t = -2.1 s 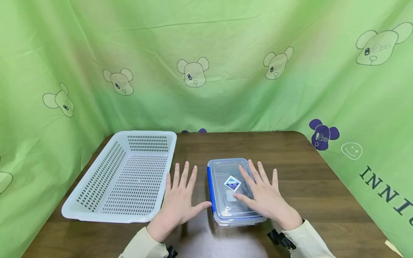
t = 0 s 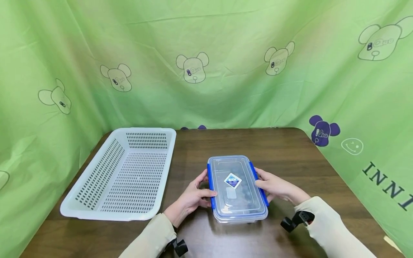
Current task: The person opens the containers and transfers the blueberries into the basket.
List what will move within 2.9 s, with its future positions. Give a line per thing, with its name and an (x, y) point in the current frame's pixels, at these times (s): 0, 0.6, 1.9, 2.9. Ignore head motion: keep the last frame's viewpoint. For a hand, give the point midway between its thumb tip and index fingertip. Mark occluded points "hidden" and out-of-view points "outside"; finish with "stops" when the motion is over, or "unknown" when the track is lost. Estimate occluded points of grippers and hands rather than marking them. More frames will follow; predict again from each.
left hand: (224, 182) (224, 182) (224, 180) (218, 189)

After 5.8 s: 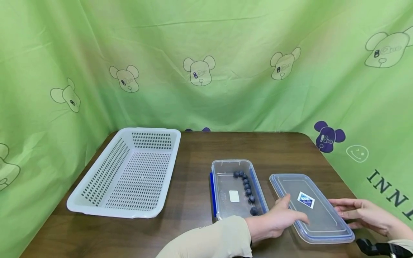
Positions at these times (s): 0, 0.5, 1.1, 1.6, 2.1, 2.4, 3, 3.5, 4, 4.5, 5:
blueberry: (254, 211) (254, 211) (254, 211) (254, 211) (254, 211) (254, 211) (254, 211) (253, 207) (252, 204) (251, 200) (230, 173)

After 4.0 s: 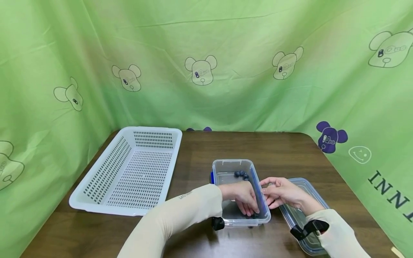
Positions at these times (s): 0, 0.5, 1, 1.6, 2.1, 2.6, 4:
blueberry: (253, 204) (252, 200) (231, 173) (188, 149) (157, 145) (149, 163) (152, 165)
left hand: (267, 212) (264, 198) (241, 172) (199, 150) (168, 145) (162, 162) (186, 140)

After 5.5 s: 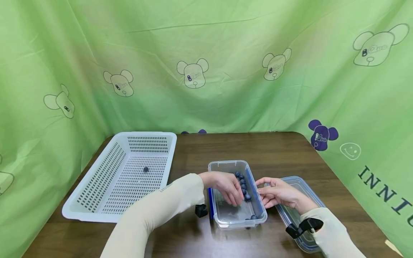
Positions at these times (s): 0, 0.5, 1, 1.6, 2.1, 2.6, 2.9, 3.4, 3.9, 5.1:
blueberry: (248, 221) (248, 221) (248, 218) (249, 214) (243, 194) (227, 170) (212, 158) (183, 136) (153, 136) (138, 171)
left hand: (252, 202) (259, 214) (258, 219) (260, 213) (253, 193) (236, 170) (222, 157) (193, 136) (163, 136) (150, 170)

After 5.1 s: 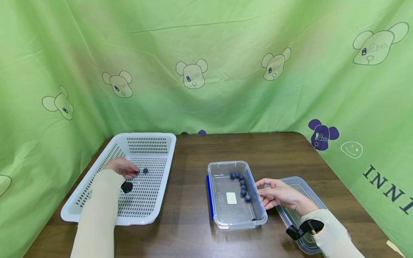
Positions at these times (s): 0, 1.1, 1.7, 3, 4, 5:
blueberry: (254, 220) (254, 220) (254, 220) (254, 220) hidden (243, 196)
left hand: (150, 171) (160, 149) (190, 147) (260, 203) (264, 220) (252, 197)

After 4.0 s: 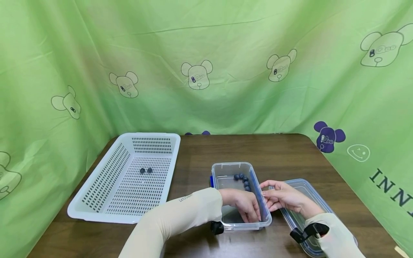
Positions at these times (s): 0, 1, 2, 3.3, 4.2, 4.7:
blueberry: hidden (247, 198) (189, 148) (149, 162) (163, 157) (163, 157)
left hand: (268, 223) (256, 199) (199, 150) (160, 163) (171, 148) (196, 146)

